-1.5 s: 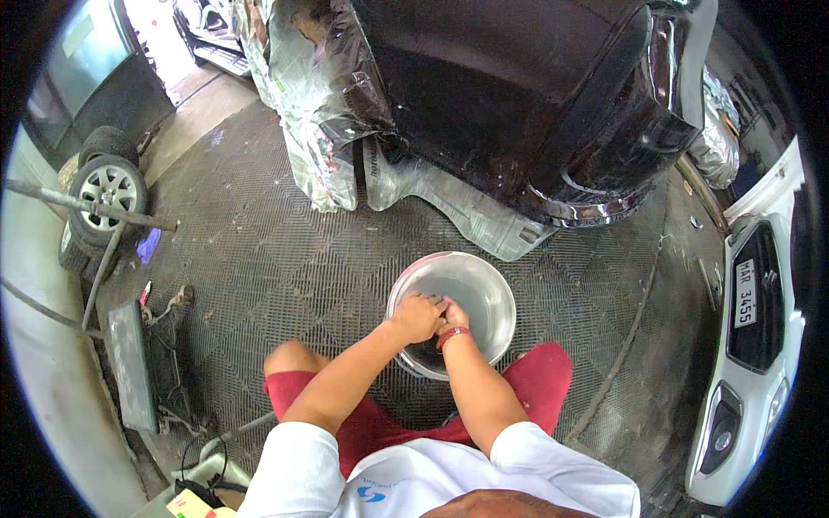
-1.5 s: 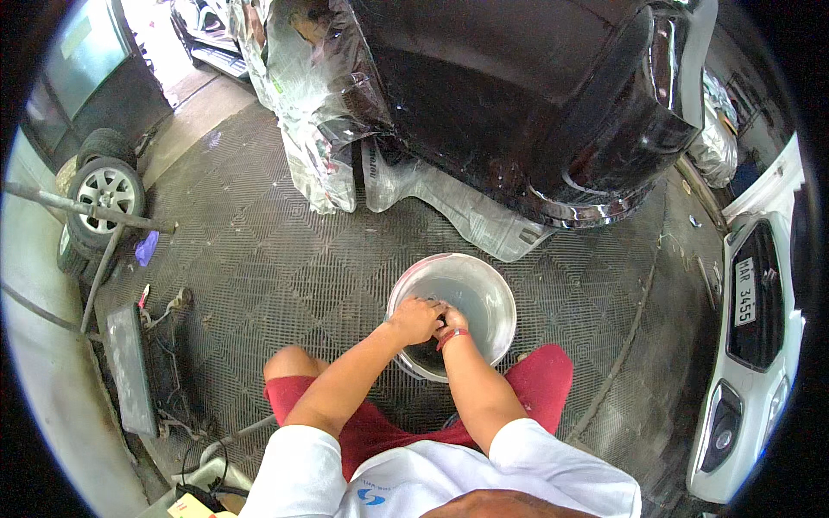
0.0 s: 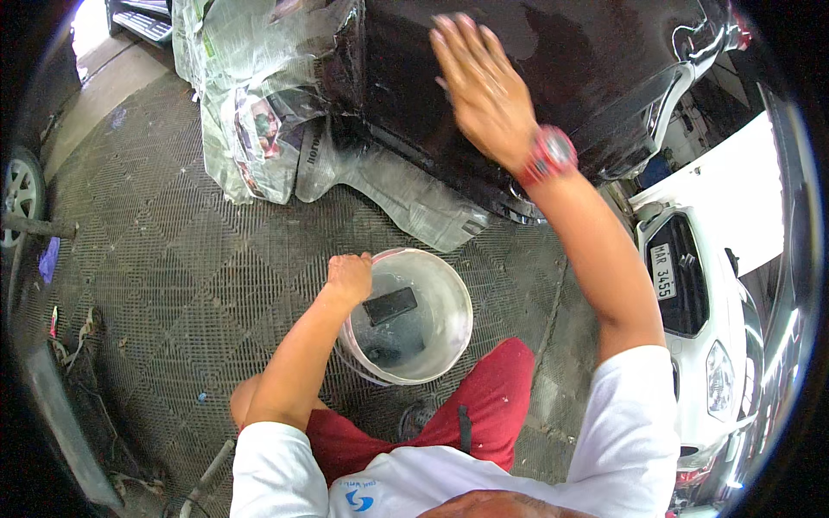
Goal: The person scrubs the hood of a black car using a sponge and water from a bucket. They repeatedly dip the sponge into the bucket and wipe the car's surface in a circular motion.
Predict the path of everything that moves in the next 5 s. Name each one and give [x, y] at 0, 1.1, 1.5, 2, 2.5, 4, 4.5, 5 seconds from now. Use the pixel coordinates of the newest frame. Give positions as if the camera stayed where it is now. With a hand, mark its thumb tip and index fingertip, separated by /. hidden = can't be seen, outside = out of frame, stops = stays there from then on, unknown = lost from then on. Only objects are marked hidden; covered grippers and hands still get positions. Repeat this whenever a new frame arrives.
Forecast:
yellow sponge with dark sandpaper: [466, 62] [399, 81] [400, 105] [425, 118] [443, 152] [513, 133] [479, 91] [439, 89]
right hand: [448, 81]/[441, 36] [395, 101]/[376, 66] [401, 121]/[379, 84] [432, 150]/[409, 115] [446, 177]/[424, 144] [509, 160]/[505, 116] [460, 131]/[457, 80] [428, 116]/[419, 74]

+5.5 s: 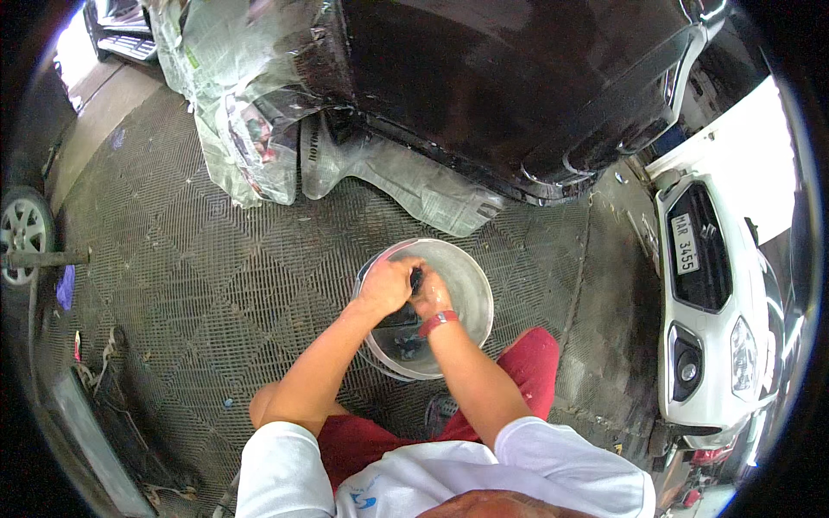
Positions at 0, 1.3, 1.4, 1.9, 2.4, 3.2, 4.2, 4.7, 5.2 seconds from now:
yellow sponge with dark sandpaper: [416, 278] [378, 264] [362, 249] [369, 129] [459, 58] [423, 60] outside [389, 51] [439, 122]
left hand: [415, 278]/[422, 265] [385, 255]/[362, 254] [365, 236]/[352, 243] [378, 120]/[349, 112] [490, 76]/[437, 43] [448, 62]/[391, 37] [386, 8]/outside [421, 72]/[377, 39] [464, 125]/[412, 105]
right hand: [418, 264]/[410, 263] [440, 309]/[438, 295] [434, 317]/[433, 302] [430, 311]/[434, 299] [435, 311]/[441, 300] stops

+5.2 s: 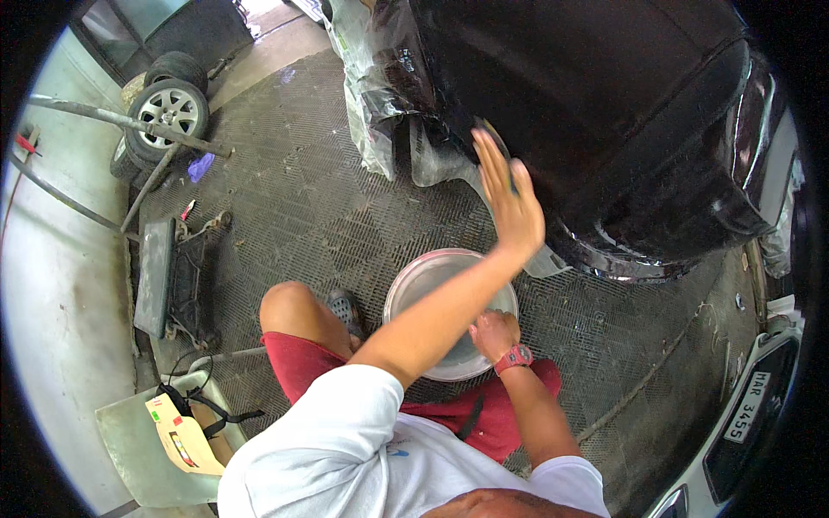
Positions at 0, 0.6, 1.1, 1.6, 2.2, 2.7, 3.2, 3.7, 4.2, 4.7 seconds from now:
yellow sponge with dark sandpaper: [494, 146] [447, 110] [456, 116] [462, 116] [443, 41] [521, 78] [530, 137] [518, 166] [475, 57] [532, 88]
left hand: [514, 154]/[476, 125] [468, 115]/[442, 105] [472, 126]/[446, 97] [476, 117]/[447, 85] [477, 62]/[436, 37] [557, 134]/[528, 73] [556, 190]/[554, 138] [543, 205]/[546, 158] [513, 84]/[481, 37] [584, 169]/[556, 88]

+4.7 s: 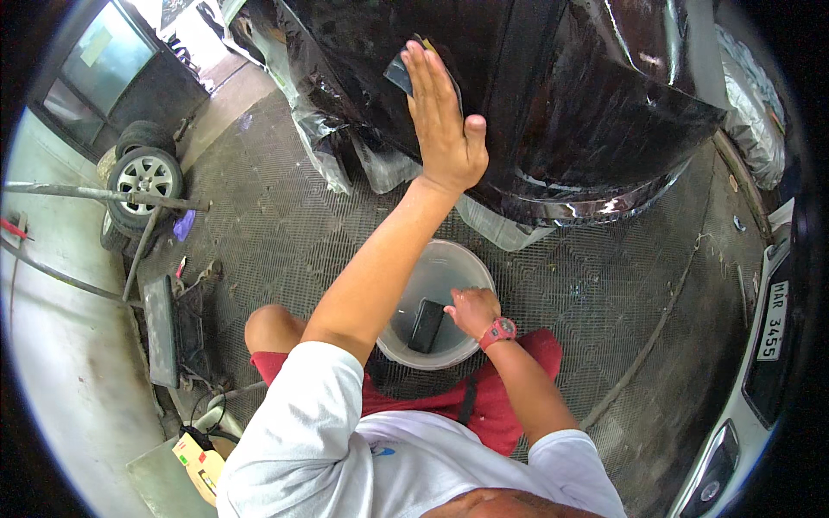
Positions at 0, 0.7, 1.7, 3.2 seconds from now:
yellow sponge with dark sandpaper: [422, 73] [435, 90] [379, 90] [446, 297]
left hand: [485, 126]/[433, 64] [490, 145]/[450, 72] [397, 80]/[363, 72] [286, 391]/[258, 352]

